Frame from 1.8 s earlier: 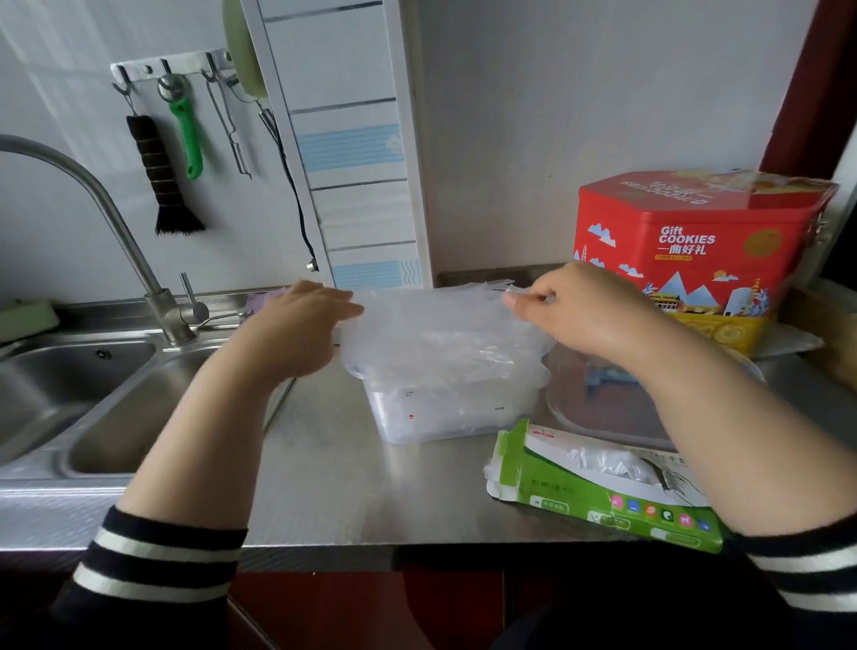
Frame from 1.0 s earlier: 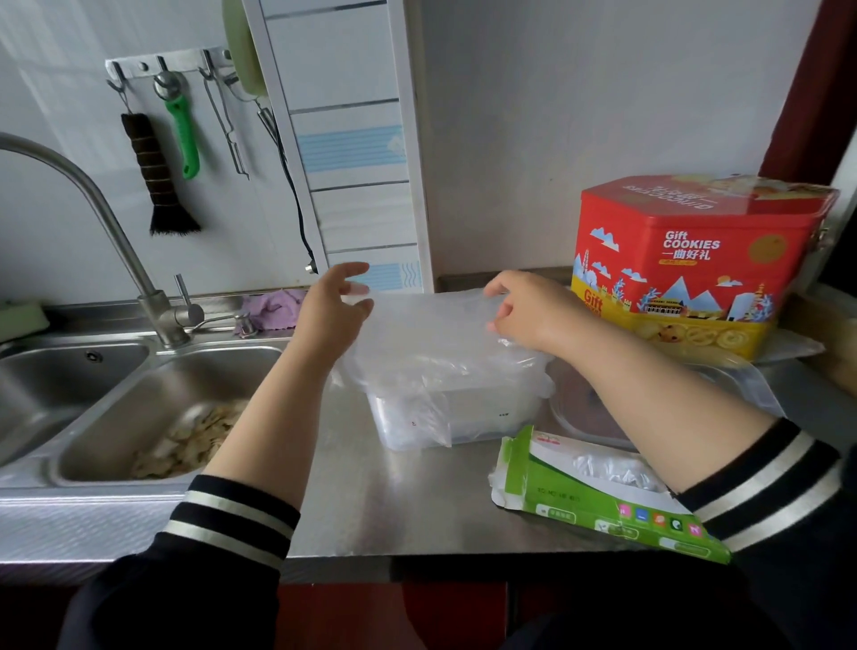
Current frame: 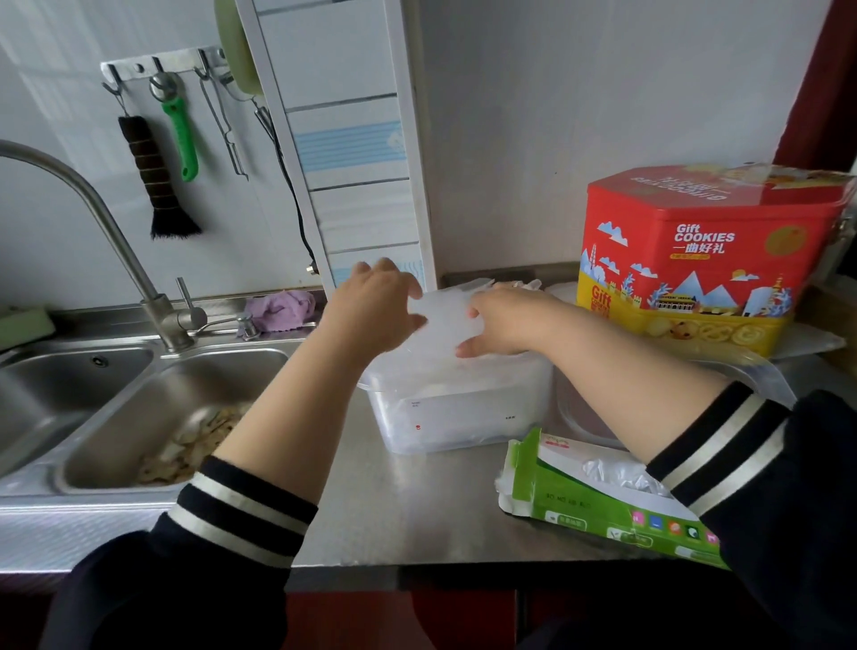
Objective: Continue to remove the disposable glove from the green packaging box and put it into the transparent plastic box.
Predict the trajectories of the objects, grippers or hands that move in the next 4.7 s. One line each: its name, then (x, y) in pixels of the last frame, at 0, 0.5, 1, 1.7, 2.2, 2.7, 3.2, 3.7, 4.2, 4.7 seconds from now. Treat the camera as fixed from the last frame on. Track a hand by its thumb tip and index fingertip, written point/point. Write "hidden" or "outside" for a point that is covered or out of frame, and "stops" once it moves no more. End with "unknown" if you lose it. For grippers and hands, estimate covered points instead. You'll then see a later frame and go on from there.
clear disposable glove: (439, 335) (450, 343) (446, 351) (490, 350) stops
clear disposable glove: (623, 477) (623, 477) (623, 477) (623, 477) (617, 472) (611, 468) (603, 478) (626, 441) (630, 435) (643, 452)
green glove packaging box: (609, 503) (609, 503) (609, 503) (609, 503) (627, 510) (626, 513) (621, 515) (639, 517) stops
left hand: (421, 312)/(416, 282) (413, 382)/(434, 355) (441, 365)/(418, 354) (429, 303)/(472, 295) (623, 503)/(582, 428) (627, 503)/(593, 450) (626, 503)/(595, 452) (632, 504)/(583, 467) (626, 493)/(579, 444) (601, 442)/(635, 442)
right hand: (454, 349)/(473, 316) (491, 370)/(493, 361) (479, 365)/(479, 352) (562, 334)/(555, 342) (575, 466)/(587, 466) (605, 436)/(608, 446) (588, 457)/(597, 457) (679, 404)/(660, 411) (677, 398)/(654, 418) (667, 404)/(654, 423)

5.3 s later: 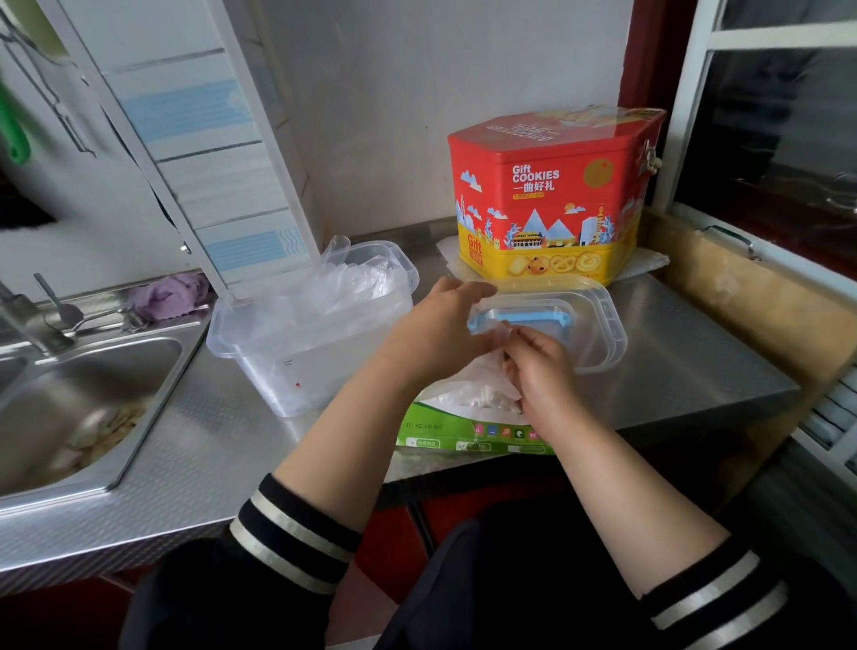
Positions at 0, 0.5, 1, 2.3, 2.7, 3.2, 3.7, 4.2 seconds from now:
clear disposable glove: (482, 375) (469, 354) (453, 355) (398, 223) (328, 290) (329, 299) (321, 283) (325, 295)
green glove packaging box: (475, 426) (462, 423) (457, 420) (458, 423) (459, 422) (461, 425) stops
left hand: (506, 331)/(493, 287) (474, 314)/(479, 319) (464, 309)/(461, 330) (359, 122)/(372, 143) (245, 222)/(214, 231) (238, 261)/(264, 252) (262, 266)/(263, 277) (309, 329)/(260, 314)
right hand: (503, 329)/(488, 340) (448, 356)/(469, 323) (431, 367)/(462, 320) (434, 373)/(454, 340) (435, 376)/(453, 343) (439, 382)/(456, 345) stops

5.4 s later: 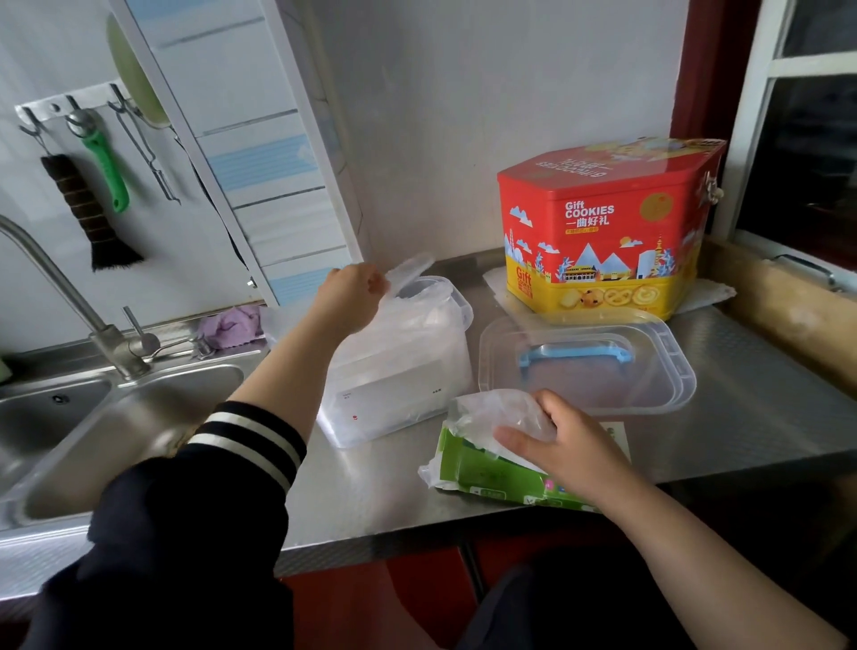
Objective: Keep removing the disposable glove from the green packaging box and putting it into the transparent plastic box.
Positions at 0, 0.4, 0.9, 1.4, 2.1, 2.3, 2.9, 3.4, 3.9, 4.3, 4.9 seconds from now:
clear disposable glove: (388, 319) (407, 319) (377, 332) (380, 349) (380, 337) (380, 337) (380, 337) (380, 337) (380, 337) (380, 337) hidden
clear disposable glove: (495, 417) (501, 419) (501, 419) (501, 419) (501, 419) (501, 419) (511, 409) (520, 323) (542, 292) (288, 171) (352, 341)
green glove packaging box: (520, 469) (531, 469) (531, 469) (531, 469) (531, 469) (531, 469) (554, 473) (553, 463) (536, 468) stops
left hand: (377, 282)/(378, 291) (412, 288)/(410, 292) (391, 296)/(396, 286) (364, 367)/(364, 357) (364, 341)/(366, 330) (432, 318)/(436, 305) (522, 446)/(493, 383) (524, 441)/(496, 386) (436, 316)/(447, 337) (314, 340)/(318, 335) (298, 367)/(312, 357)
right hand: (494, 427)/(512, 418) (458, 325)/(465, 296) (393, 356)/(405, 321) (427, 363)/(433, 361) (402, 305)/(417, 312) (458, 365)/(488, 372) (505, 362)/(513, 395) (566, 232)/(528, 255) (619, 229)/(576, 224) (349, 154)/(336, 189) (338, 389)/(336, 395)

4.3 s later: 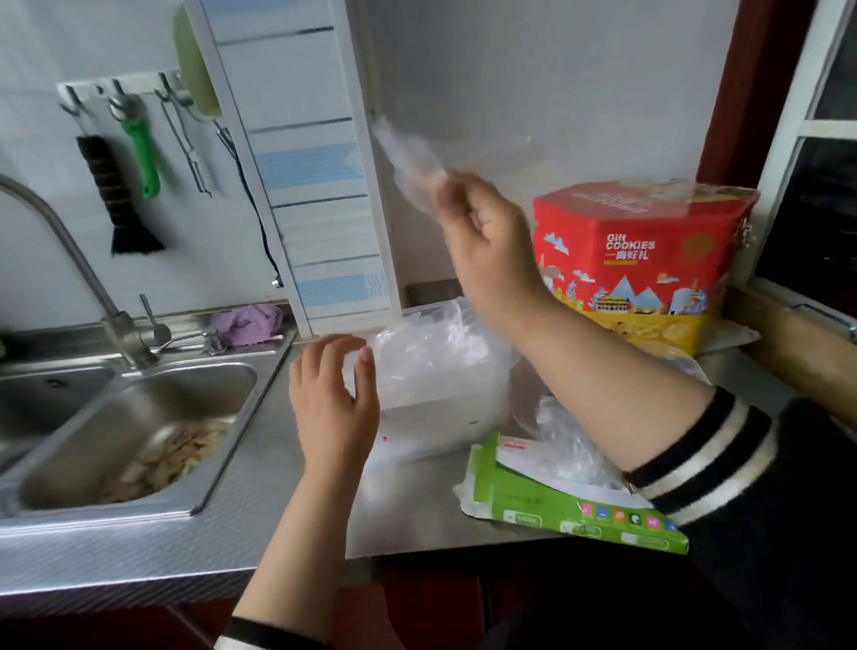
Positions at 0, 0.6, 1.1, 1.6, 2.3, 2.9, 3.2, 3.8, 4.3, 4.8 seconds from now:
clear disposable glove: (435, 181) (395, 352) (449, 339) (449, 339) (449, 339) (449, 339) (449, 339) (449, 339) hidden hidden
clear disposable glove: (569, 440) (569, 440) (569, 440) (569, 440) (569, 440) (565, 448) (586, 355) (612, 213) (416, 348) (422, 351)
left hand: (362, 348)/(361, 343) (341, 374)/(351, 365) (385, 338)/(377, 362) (436, 332)/(425, 358) (452, 323)/(440, 336) (596, 510)/(535, 434) (598, 506)/(550, 414) (448, 410)/(446, 390) (356, 351)/(375, 333) (387, 375)/(382, 384)
right hand: (444, 168)/(415, 200) (366, 399)/(360, 405) (439, 273)/(437, 260) (525, 298)/(515, 310) (564, 438)/(557, 397) (560, 419)/(567, 431) (598, 290)/(588, 318) (653, 168)/(630, 186) (369, 384)/(382, 380) (449, 288)/(438, 281)

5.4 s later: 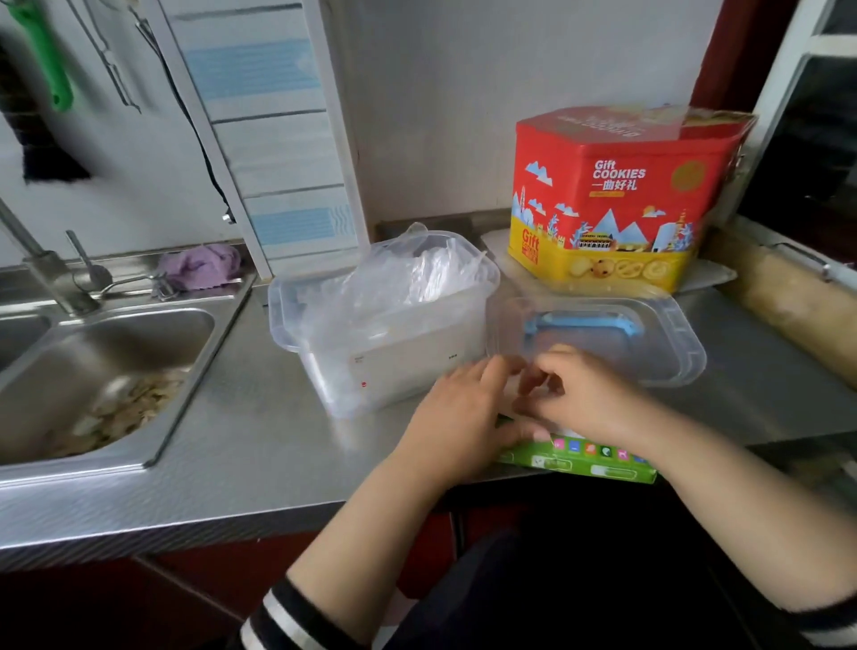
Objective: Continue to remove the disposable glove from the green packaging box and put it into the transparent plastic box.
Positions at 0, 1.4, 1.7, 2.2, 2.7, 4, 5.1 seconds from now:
clear disposable glove: (525, 399) (558, 278) (387, 136) (361, 299) (381, 289) (393, 278) hidden
clear disposable glove: hidden hidden (533, 375) (533, 375) (533, 375) (555, 241) (376, 289)
green glove packaging box: (562, 449) (557, 431) (560, 431) (558, 433) (558, 433) (530, 427) (531, 430)
left hand: (552, 431)/(520, 374) (548, 431)/(502, 379) (549, 431)/(507, 379) (534, 426)/(494, 380) (539, 429)/(501, 381) (520, 429)/(483, 383) (517, 427)/(481, 385)
right hand: (512, 408)/(525, 400) (620, 234)/(563, 241) (415, 125)/(432, 180) (351, 290)/(364, 293) (395, 303)/(395, 287) (565, 185)/(544, 190) (388, 249)/(382, 252)

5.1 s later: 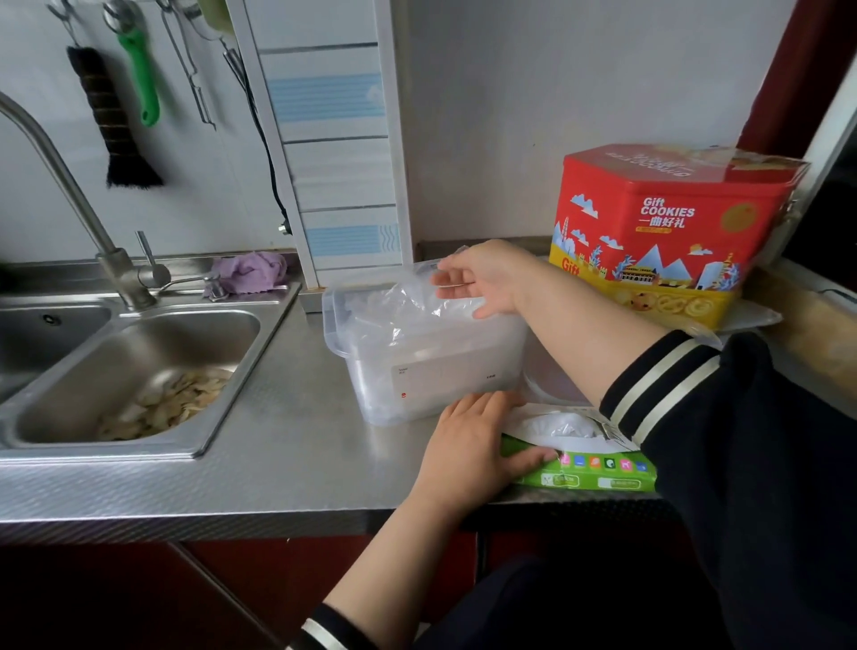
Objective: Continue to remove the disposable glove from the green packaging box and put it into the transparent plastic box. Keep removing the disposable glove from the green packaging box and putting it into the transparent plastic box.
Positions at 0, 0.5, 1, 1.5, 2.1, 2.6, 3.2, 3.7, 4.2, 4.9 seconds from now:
clear disposable glove: (562, 426) (562, 426) (548, 427) (541, 421) (556, 383) (435, 173) (425, 315) (459, 296) stops
clear disposable glove: hidden hidden hidden hidden hidden (567, 419) (567, 419) (567, 419) (560, 406) (657, 136)
left hand: (558, 451)/(521, 407) (556, 449)/(520, 404) (561, 452)/(518, 394) (571, 468)/(519, 377) (569, 467)/(524, 389) (511, 400)/(498, 378) (399, 321)/(402, 322) (406, 278)/(422, 271) (561, 434)/(534, 388) (503, 387)/(509, 365)
right hand: (440, 269)/(434, 271) (519, 221)/(511, 226) (538, 416)/(545, 415) (534, 397)/(540, 406) (569, 350)/(557, 335) (430, 212)/(411, 176) (420, 299)/(415, 324) (498, 352)/(504, 365) (548, 373)/(552, 378) (710, 76)/(659, 114)

